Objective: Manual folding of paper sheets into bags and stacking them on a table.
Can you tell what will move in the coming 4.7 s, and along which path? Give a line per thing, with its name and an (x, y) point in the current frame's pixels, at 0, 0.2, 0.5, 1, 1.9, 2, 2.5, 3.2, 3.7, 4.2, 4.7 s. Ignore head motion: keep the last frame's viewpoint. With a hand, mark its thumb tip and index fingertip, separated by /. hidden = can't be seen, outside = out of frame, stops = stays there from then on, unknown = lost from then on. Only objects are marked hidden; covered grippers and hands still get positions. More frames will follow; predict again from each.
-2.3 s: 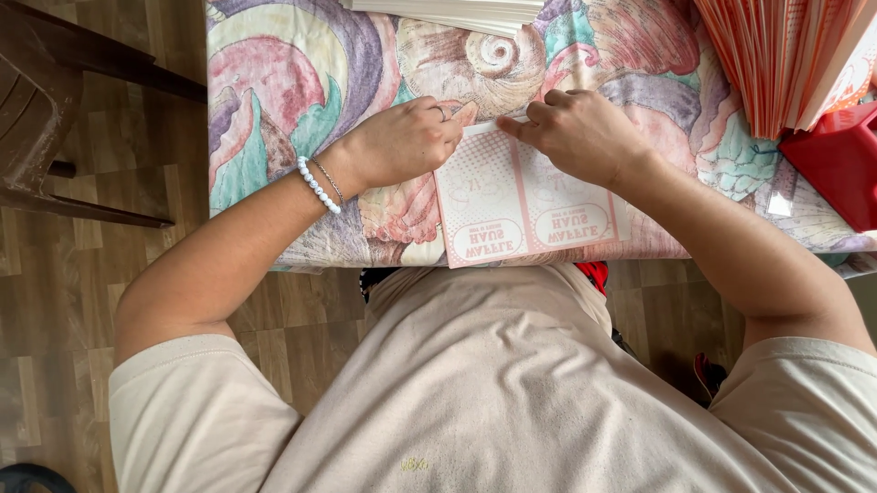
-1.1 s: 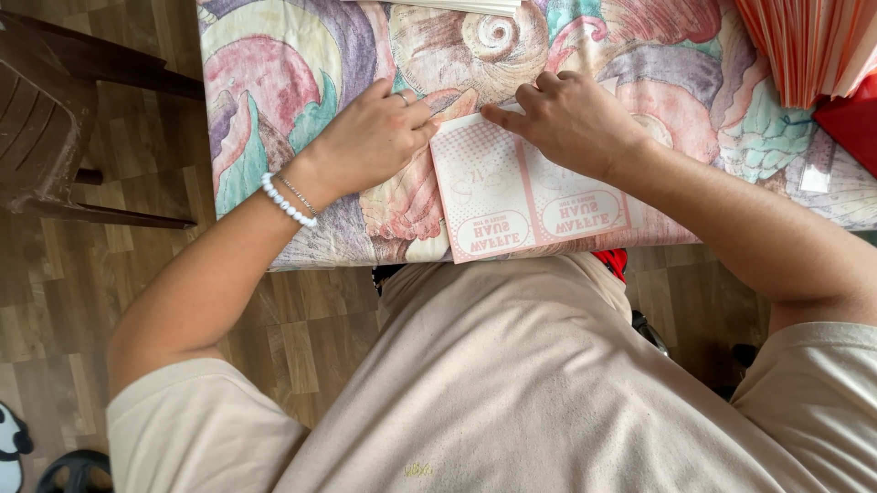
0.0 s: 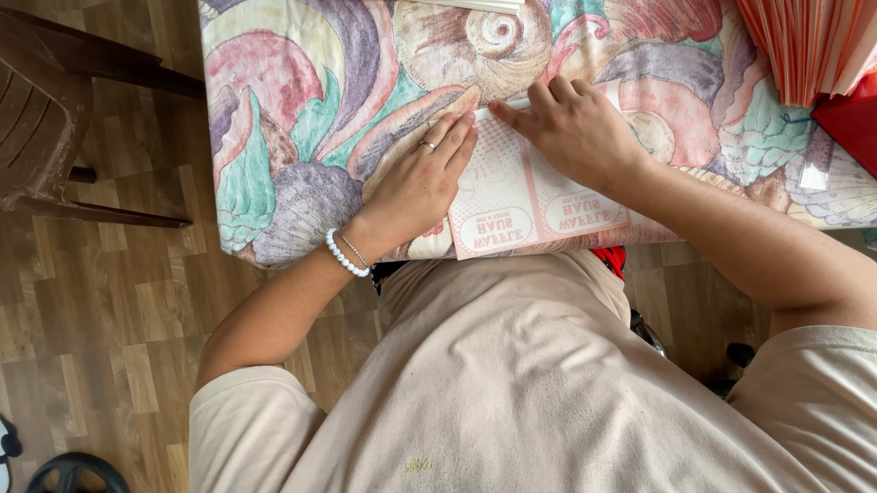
left hand: (449, 168)/(476, 130) (464, 154)/(490, 107) (476, 152)/(496, 110) (481, 151)/(493, 109) (494, 144)/(517, 106) (492, 144)/(517, 105) (500, 130)/(509, 115) (520, 138)/(550, 88) (516, 128)/(540, 101) (516, 126)/(538, 105) (519, 127)/(551, 91)
right hand: (535, 114)/(492, 101) (536, 112)/(495, 99) (547, 109)/(541, 99) (544, 99)/(562, 119) (588, 98)/(576, 91) (590, 99)/(574, 91) (582, 93)/(579, 98) (600, 87)/(598, 102) (606, 87)/(607, 111) (599, 89)/(596, 97) (632, 90)/(593, 83)

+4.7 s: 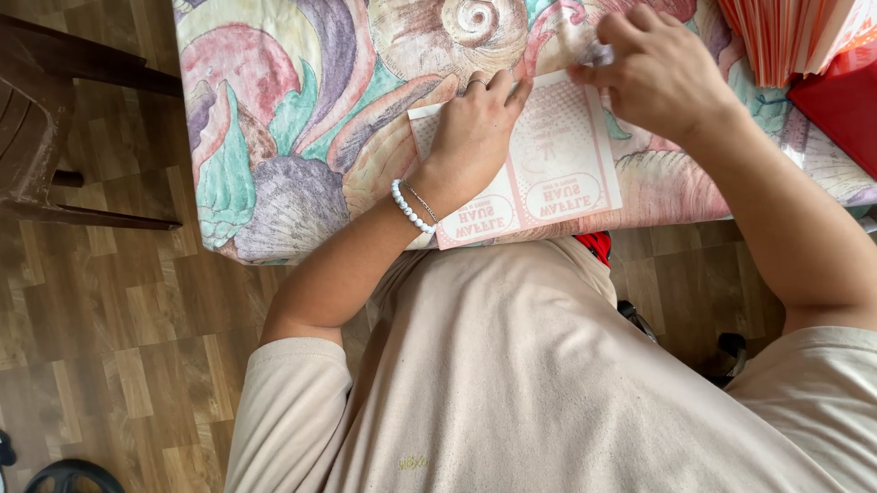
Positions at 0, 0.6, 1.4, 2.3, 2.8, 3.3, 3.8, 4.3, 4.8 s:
orange and white printed paper bag sheet: (514, 157) (508, 164) (476, 66) (504, 153) (485, 166) (472, 156) stops
left hand: (495, 118)/(526, 81) (472, 98)/(495, 104) (400, 106)/(407, 109) (418, 137)/(428, 150) (412, 137)/(382, 172) (387, 130)/(388, 102) (387, 128)/(387, 90) (383, 127)/(387, 89) (390, 136)/(393, 89)
right hand: (605, 78)/(567, 72) (660, 121)/(686, 70) (528, 76)/(534, 47) (543, 135)/(563, 80) (414, 84)/(410, 66) (391, 89)/(393, 73) (405, 75)/(394, 72) (406, 86)/(393, 87) (432, 79)/(428, 76)

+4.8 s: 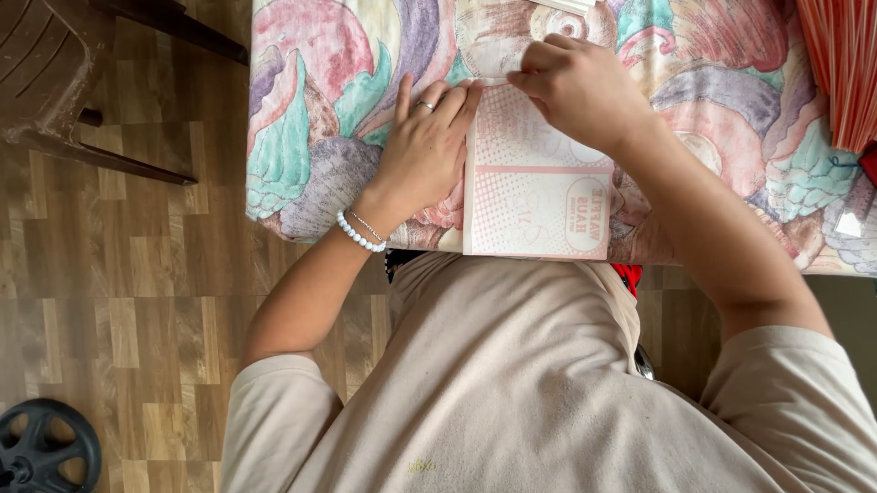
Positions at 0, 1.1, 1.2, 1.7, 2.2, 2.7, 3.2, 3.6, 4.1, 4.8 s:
orange and white printed paper bag sheet: (540, 167) (540, 167) (542, 167) (542, 169) (541, 167) (542, 166) (542, 168) (543, 166) (542, 164) (571, 152)
left hand: (465, 134)/(479, 87) (498, 134)/(502, 86) (498, 135)/(500, 105) (502, 122)/(515, 89) (507, 121)/(526, 78) (513, 120)/(536, 77) (521, 127)/(550, 77) (524, 126)/(553, 78) (520, 122)/(550, 75) (577, 120)/(579, 21)
right hand: (517, 83)/(512, 79) (562, 79)/(569, 84) (555, 82)/(571, 93) (558, 85)/(573, 95) (575, 80)/(584, 83) (583, 82)/(597, 90) (608, 76)/(602, 87) (621, 90)/(614, 111) (622, 75)/(626, 84) (599, 142)/(610, 114)

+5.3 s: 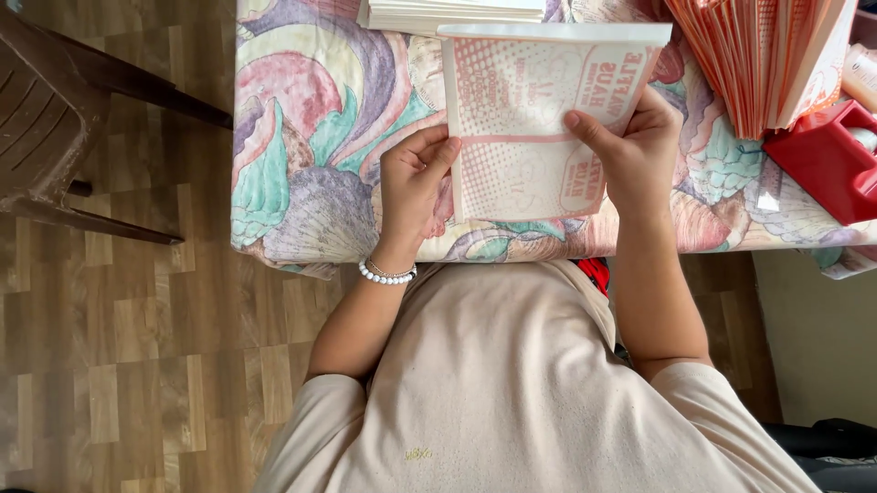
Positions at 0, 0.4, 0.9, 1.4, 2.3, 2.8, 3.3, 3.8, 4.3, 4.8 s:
orange and white printed paper bag sheet: (537, 126) (547, 137) (534, 201) (534, 184) (523, 211) (528, 213) (527, 214) (513, 133) (531, 157) (529, 159)
left hand: (457, 142)/(460, 128) (460, 150)/(462, 138) (451, 146)/(452, 147) (485, 149)/(481, 69) (480, 174)/(471, 154) (481, 177)/(468, 175) (482, 170)/(484, 158) (455, 124)/(465, 115) (455, 173)/(451, 176) (480, 183)/(480, 140)
right hand: (568, 115)/(589, 98) (597, 138)/(616, 86) (670, 228)/(681, 126) (537, 168)/(556, 80) (572, 183)/(584, 159) (589, 164)/(598, 135) (590, 155)/(605, 143) (470, 174)/(484, 147) (493, 188)/(497, 187) (509, 196)/(506, 193)

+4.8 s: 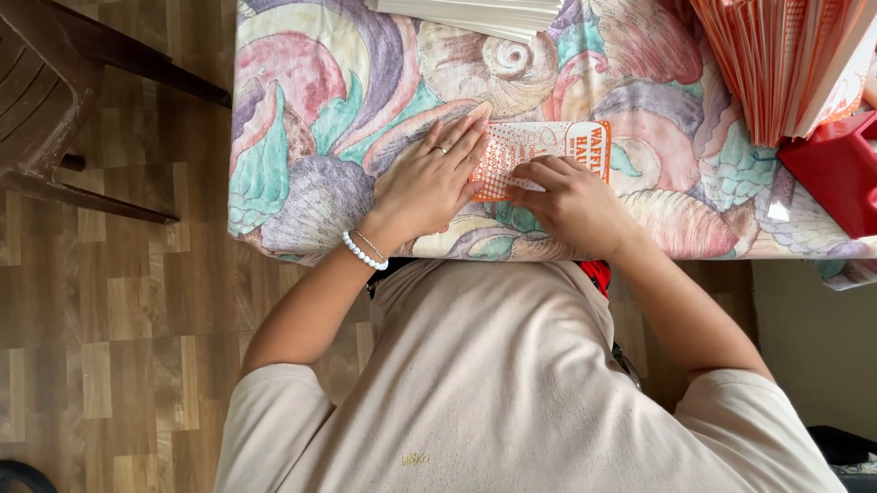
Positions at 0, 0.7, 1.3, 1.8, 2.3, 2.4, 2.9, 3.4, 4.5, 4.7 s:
orange and white printed paper bag sheet: (539, 160) (538, 161) (535, 160) (537, 160) (535, 160) (538, 159) (542, 148) (834, 45) (852, 49) (852, 49)
left hand: (488, 182)/(489, 137) (490, 199)/(487, 141) (484, 198)/(496, 137) (484, 198)/(500, 137) (479, 196)/(501, 136) (482, 196)/(500, 137) (498, 188)/(501, 109) (469, 130)/(458, 75) (425, 50)/(419, 41) (449, 14)/outside
right hand: (517, 197)/(514, 194) (504, 150)/(498, 127) (559, 149)/(570, 131) (540, 189)/(531, 169) (594, 132)/(598, 122) (583, 132)/(596, 118) (572, 119)/(565, 109) (859, 27)/outside outside outside

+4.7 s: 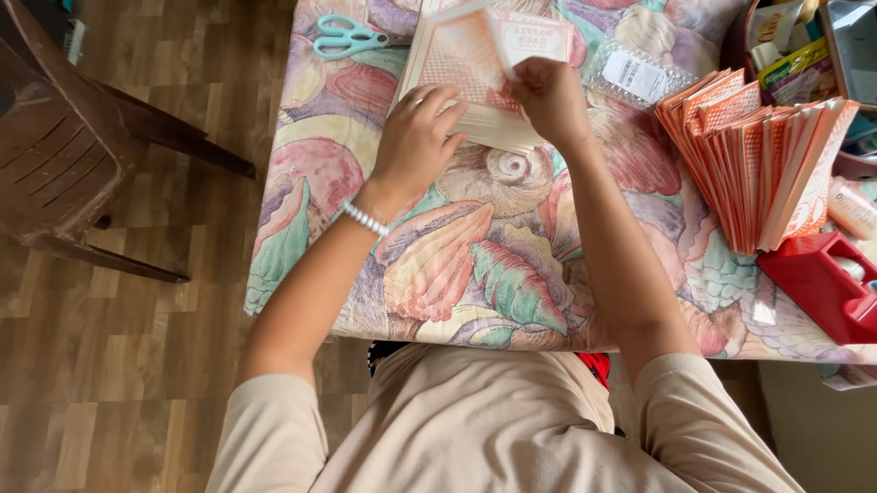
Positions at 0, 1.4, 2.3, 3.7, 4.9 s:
orange and white printed paper bag sheet: (480, 58) (513, 49) (626, 153) (587, 265) (567, 242)
left hand: (462, 134)/(464, 104) (483, 93)/(476, 99) (523, 134)/(515, 135) (489, 221)/(496, 217) (490, 215)/(491, 206)
right hand: (507, 84)/(510, 91) (500, 107)/(513, 59) (508, 254)/(511, 164) (588, 220)/(609, 205) (582, 224)/(603, 217)

